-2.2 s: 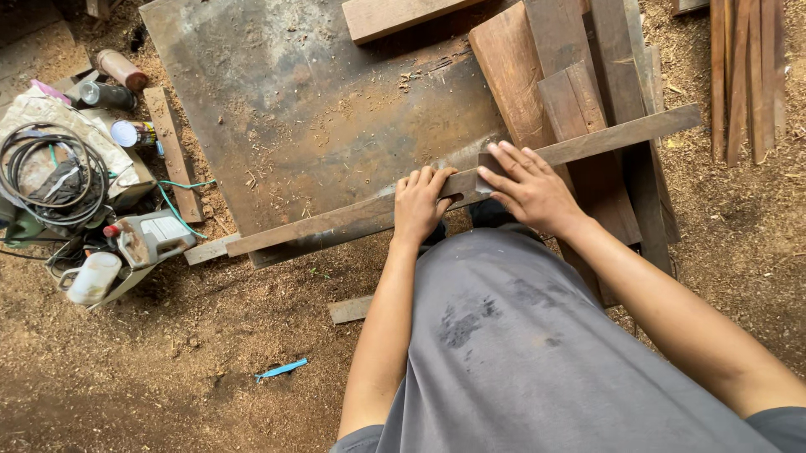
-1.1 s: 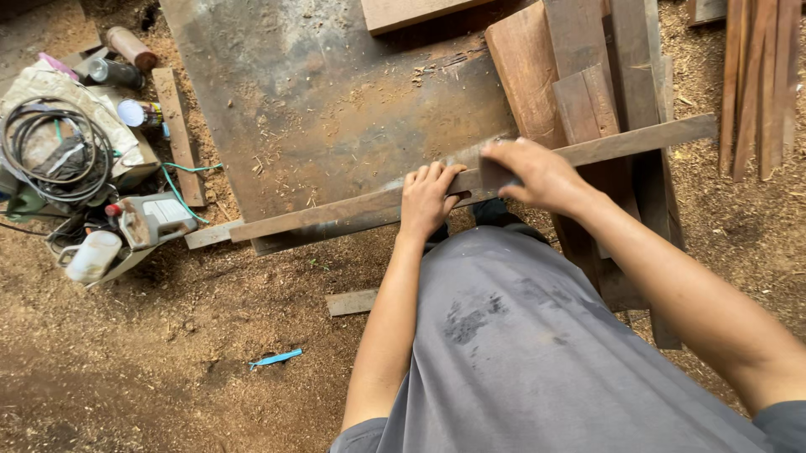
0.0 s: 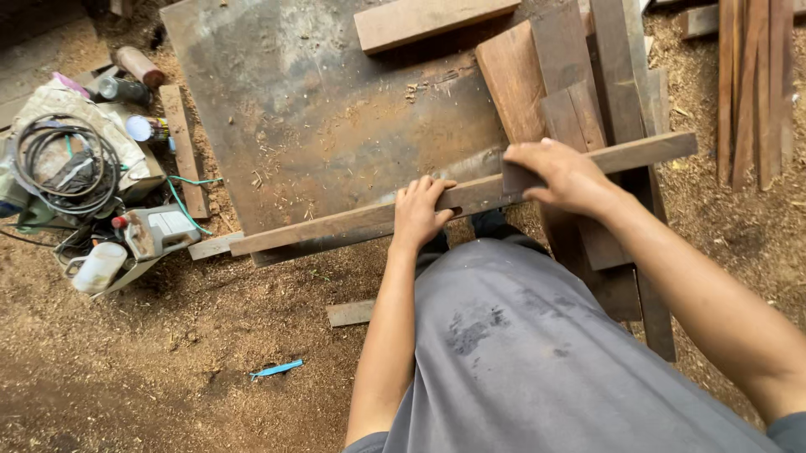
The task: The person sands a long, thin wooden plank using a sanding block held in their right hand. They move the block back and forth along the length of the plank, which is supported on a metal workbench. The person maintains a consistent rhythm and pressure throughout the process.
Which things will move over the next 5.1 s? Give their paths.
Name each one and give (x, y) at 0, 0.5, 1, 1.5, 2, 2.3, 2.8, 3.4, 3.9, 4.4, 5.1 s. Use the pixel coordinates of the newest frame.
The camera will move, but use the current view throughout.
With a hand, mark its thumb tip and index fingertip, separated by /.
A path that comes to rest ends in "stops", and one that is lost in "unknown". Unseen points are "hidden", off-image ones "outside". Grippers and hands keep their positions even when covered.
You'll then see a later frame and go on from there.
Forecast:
long thin wooden plank: (465, 195) (461, 194) (456, 194) (441, 194) (436, 193) (436, 195) (463, 181) (461, 184) (449, 183) stops
dark brown sandpaper pad: (521, 175) (505, 173) (472, 199) (441, 206) (432, 195) (428, 207) (437, 199) (430, 188) (406, 200) (397, 211) (395, 199)
left hand: (449, 212)/(449, 182) (447, 210)/(447, 184) (450, 211)/(444, 178) (416, 213)/(401, 181) (407, 215)/(399, 187) (409, 214)/(400, 184) (414, 231)/(391, 193) (420, 231)/(391, 194) (385, 238)/(359, 201) (367, 249)/(344, 208) (364, 250)/(337, 209)
right hand: (524, 199)/(503, 156) (510, 200)/(488, 148) (484, 212)/(457, 171) (459, 221)/(426, 179) (443, 219)/(417, 178) (438, 221)/(413, 180) (447, 214)/(423, 173) (437, 212)/(420, 166) (416, 217)/(397, 176) (410, 225)/(385, 188) (403, 221)/(384, 180)

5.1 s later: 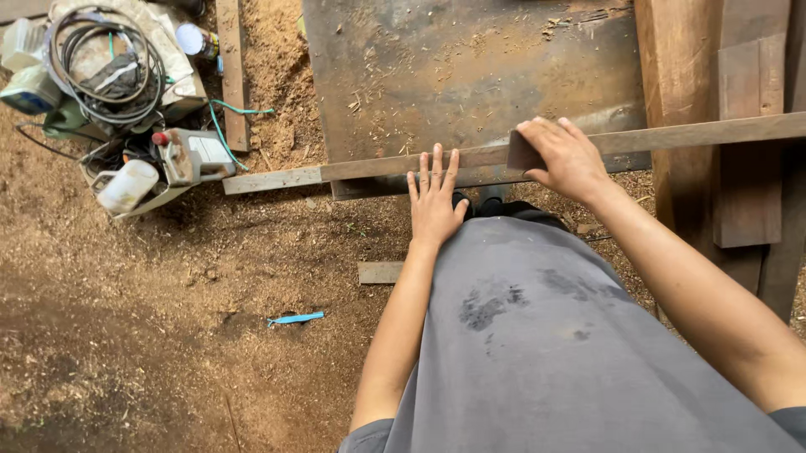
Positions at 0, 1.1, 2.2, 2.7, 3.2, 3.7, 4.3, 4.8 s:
long thin wooden plank: (594, 145) (594, 147) (616, 147) (622, 151) (618, 148) stops
dark brown sandpaper pad: (526, 150) (537, 156) (659, 148) (696, 140) (697, 136) (692, 140) stops
left hand: (465, 204)/(455, 151) (466, 210)/(455, 154) (609, 172)/(609, 120) (604, 168)/(610, 132) (611, 164)/(611, 133) (606, 166)/(612, 132) (600, 168)/(609, 133) (599, 165)/(609, 130)
right hand: (527, 176)/(520, 126) (534, 171)/(527, 138) (662, 167)/(658, 124) (701, 169)/(695, 112) (706, 163)/(696, 107) (703, 165)/(691, 112) (694, 162)/(678, 118) (694, 161)/(680, 116)

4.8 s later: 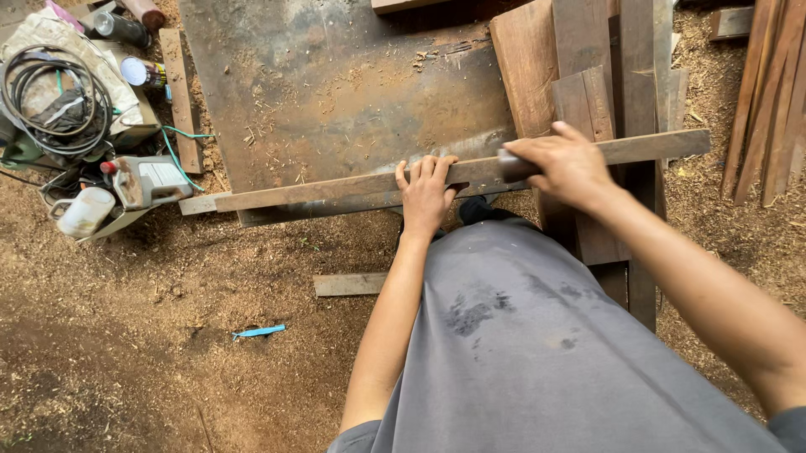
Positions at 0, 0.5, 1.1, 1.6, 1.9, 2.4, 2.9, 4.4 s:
long thin wooden plank: (462, 172) (458, 172) (455, 171) (432, 178) (409, 185) (400, 194) (427, 189) (465, 181)
dark brown sandpaper pad: (519, 165) (519, 164) (486, 164) (391, 181) (329, 194) (253, 206) (318, 202) (517, 172)
left hand: (453, 188)/(452, 157) (452, 188)/(449, 157) (448, 190)/(439, 146) (388, 225)/(365, 183) (327, 230)/(294, 193) (263, 240)/(237, 215) (314, 235)/(301, 201) (480, 190)/(481, 157)
right hand: (530, 182)/(509, 142) (528, 190)/(508, 137) (496, 187)/(478, 140) (404, 197)/(383, 161) (339, 208)/(316, 176) (256, 208)/(240, 192) (326, 203)/(307, 183) (527, 195)/(510, 144)

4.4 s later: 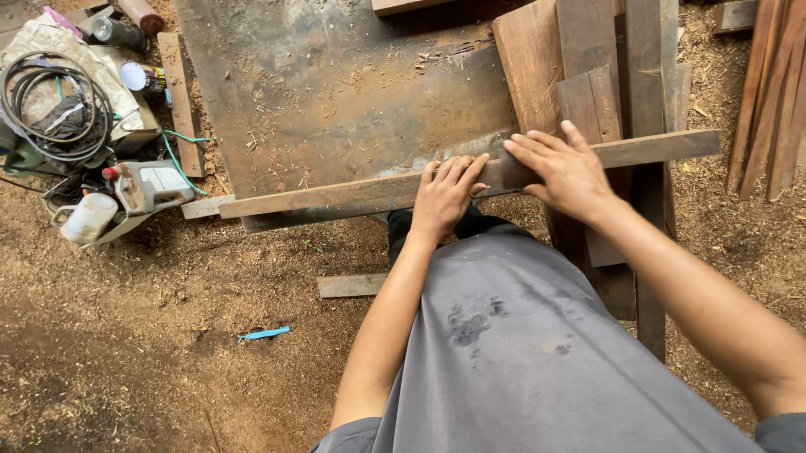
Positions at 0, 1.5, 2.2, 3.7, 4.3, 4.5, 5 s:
long thin wooden plank: (469, 177) (479, 173) (468, 165) (442, 167) (445, 171) (447, 168) (455, 168)
dark brown sandpaper pad: (520, 169) (509, 165) (451, 168) (353, 178) (349, 177) (379, 178) (375, 179)
left hand: (484, 187)/(484, 154) (464, 198)/(446, 154) (453, 197)/(429, 151) (357, 216)/(350, 190) (343, 209)/(326, 172) (325, 214)/(292, 174) (329, 220)/(302, 173)
right hand: (530, 192)/(513, 141) (500, 174)/(494, 151) (449, 184)/(440, 147) (359, 194)/(337, 165) (361, 197)/(339, 156) (379, 198)/(364, 159) (378, 198)/(359, 157)

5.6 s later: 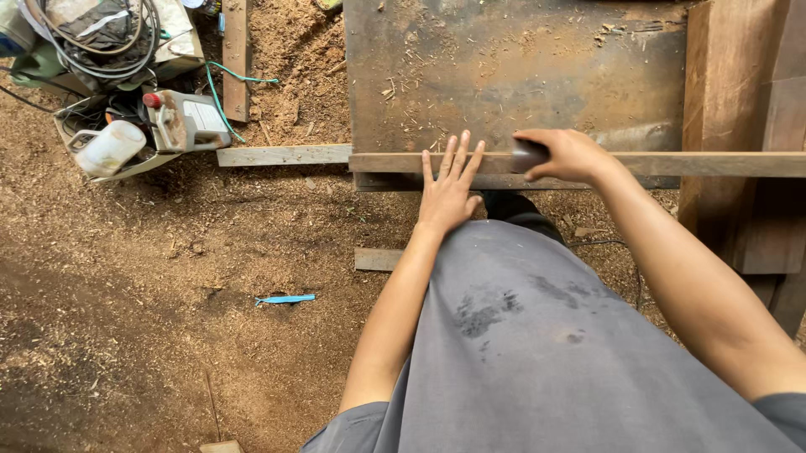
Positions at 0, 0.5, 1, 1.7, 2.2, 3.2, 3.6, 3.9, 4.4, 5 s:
long thin wooden plank: (632, 164) (633, 164) (646, 171) (665, 165) (680, 166) (685, 160) (645, 169) (619, 176) (616, 169) (631, 175)
dark brown sandpaper pad: (530, 155) (541, 163) (537, 171) (674, 165) (710, 166) (639, 156) (500, 166) (436, 171) (425, 167) (532, 172)
left hand: (478, 201)/(480, 143) (473, 203)/(483, 144) (483, 193)/(495, 145) (608, 184)/(623, 132) (621, 176)/(624, 146) (620, 175)/(622, 134) (496, 193)/(492, 154) (427, 202)/(421, 166) (407, 202)/(407, 167) (445, 207)/(451, 164)
right hand: (528, 182)/(516, 133) (538, 186)/(534, 137) (536, 187)/(530, 143) (669, 187)/(673, 139) (704, 189)/(707, 137) (640, 180)/(637, 131) (505, 183)/(491, 145) (436, 182)/(423, 153) (432, 183)/(417, 146) (531, 188)/(523, 149)

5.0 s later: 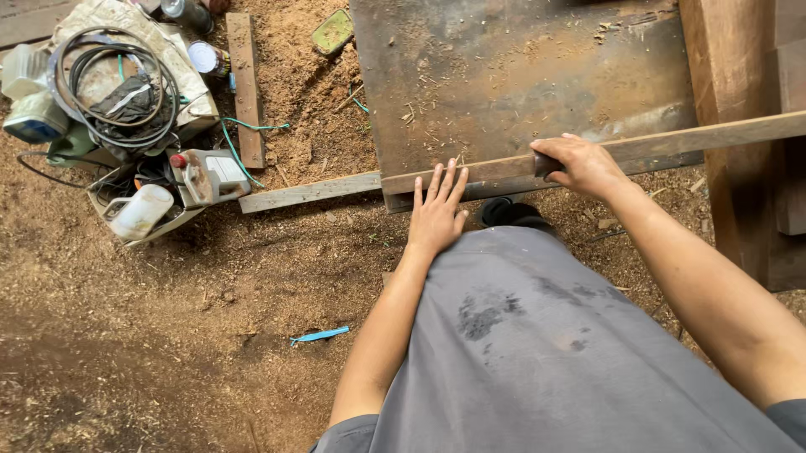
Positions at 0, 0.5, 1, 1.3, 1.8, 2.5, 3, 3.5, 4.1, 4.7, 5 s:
long thin wooden plank: (655, 145) (664, 151) (652, 151) (691, 136) (667, 138) (650, 148) (645, 141) (643, 142) (637, 150) stops
dark brown sandpaper pad: (548, 162) (543, 165) (707, 138) (765, 126) (669, 136) (441, 179) (554, 155) (551, 153) (490, 159) (577, 153) (543, 154)
left hand: (466, 215)/(465, 170) (526, 201)/(528, 144) (637, 182)/(663, 120) (661, 174)/(697, 115) (549, 194)/(559, 142) (446, 228)/(418, 184) (450, 224)/(418, 180) (449, 220)/(419, 175) (460, 216)/(454, 167) (471, 212)/(476, 164) (472, 213)/(474, 164)
right hand: (549, 179)/(534, 142) (547, 180)/(537, 145) (703, 153)/(704, 111) (762, 144)/(756, 100) (666, 160)/(649, 115) (430, 203)/(417, 166) (532, 172)/(534, 134) (523, 167)/(525, 161) (480, 185)/(474, 173) (549, 170)/(548, 161) (528, 182)/(523, 171)

